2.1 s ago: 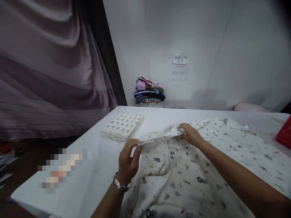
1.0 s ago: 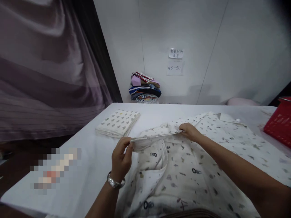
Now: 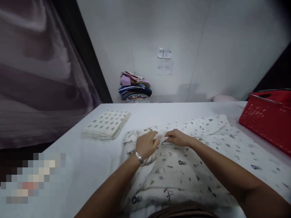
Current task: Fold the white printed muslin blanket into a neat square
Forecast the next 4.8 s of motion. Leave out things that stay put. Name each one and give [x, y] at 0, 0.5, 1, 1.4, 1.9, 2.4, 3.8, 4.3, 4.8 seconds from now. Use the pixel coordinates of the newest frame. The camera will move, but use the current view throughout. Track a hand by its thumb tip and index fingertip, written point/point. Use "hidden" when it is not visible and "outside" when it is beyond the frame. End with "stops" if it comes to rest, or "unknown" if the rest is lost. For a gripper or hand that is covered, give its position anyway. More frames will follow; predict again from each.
white printed muslin blanket: [182, 165] [189, 162] [184, 158] [183, 156] [183, 155] [183, 156] [183, 157] [187, 165] [198, 172]
left hand: [156, 138]/[157, 133] [163, 138]/[162, 140] [153, 130]/[147, 134] [145, 143]/[141, 146] [144, 146]/[141, 151] [145, 147]/[140, 151] unknown
right hand: [167, 140]/[166, 142] [175, 138]/[170, 137] [210, 128]/[203, 123] [209, 120]/[207, 118] [202, 118]/[199, 116] [191, 129]/[189, 130] [191, 122]/[192, 123] [186, 142]/[187, 142] [188, 157]/[188, 154]

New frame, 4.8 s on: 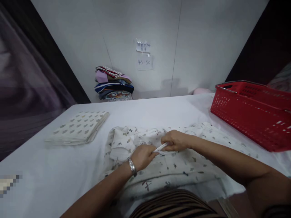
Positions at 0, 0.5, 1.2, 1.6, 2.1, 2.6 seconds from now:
white printed muslin blanket: [173, 162] [173, 160] [172, 159] [177, 160] [179, 169] [180, 164]
left hand: [158, 152]/[155, 156] [152, 157]/[146, 164] [152, 156]/[147, 162] [152, 153]/[151, 155] [155, 151]/[152, 154] [157, 150]/[154, 154]

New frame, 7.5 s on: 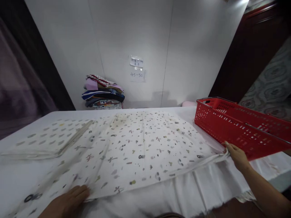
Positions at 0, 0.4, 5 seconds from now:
white printed muslin blanket: [134, 151] [133, 152] [140, 154]
left hand: [72, 205]/[87, 195] [121, 164]/[123, 168] [91, 212]/[97, 211]
right hand: [224, 141]/[225, 148] [189, 123]/[184, 124] unknown

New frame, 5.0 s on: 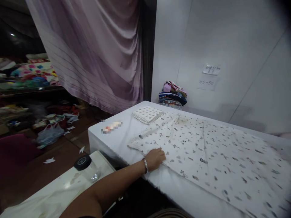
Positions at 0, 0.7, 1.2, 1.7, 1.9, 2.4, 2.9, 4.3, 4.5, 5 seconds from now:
white printed muslin blanket: [202, 148] [188, 137] [192, 140] [195, 141] [193, 139] [191, 137] [188, 132] [162, 127] [166, 130] [168, 134]
left hand: [162, 159]/[164, 161] [154, 159]/[155, 159] [138, 153]/[145, 149] [140, 137]/[138, 136] [139, 139]/[138, 137] [142, 129]/[143, 128] [156, 139]/[161, 135] [135, 129]/[137, 128] stops

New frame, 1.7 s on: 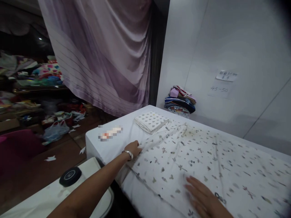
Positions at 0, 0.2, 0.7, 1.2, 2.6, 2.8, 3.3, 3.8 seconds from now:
white printed muslin blanket: [209, 167] [207, 163] [203, 160] [200, 151] [167, 140] [171, 144] [173, 149] [172, 150]
left hand: [140, 150]/[139, 147] [138, 151]/[138, 149] [144, 141]/[145, 139] [158, 156]/[165, 151] [136, 138]/[138, 138] [135, 138]/[137, 138] [138, 139]/[138, 136] [138, 139]/[137, 141]
right hand: [196, 208]/[191, 187] [179, 205]/[173, 185] [164, 189]/[157, 169] [169, 127]/[168, 127] unknown

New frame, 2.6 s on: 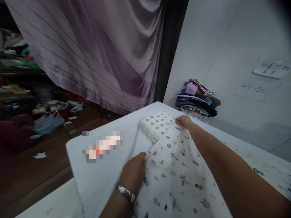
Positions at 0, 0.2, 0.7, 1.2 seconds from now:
white printed muslin blanket: [200, 176] [204, 177] [210, 191] [209, 194]

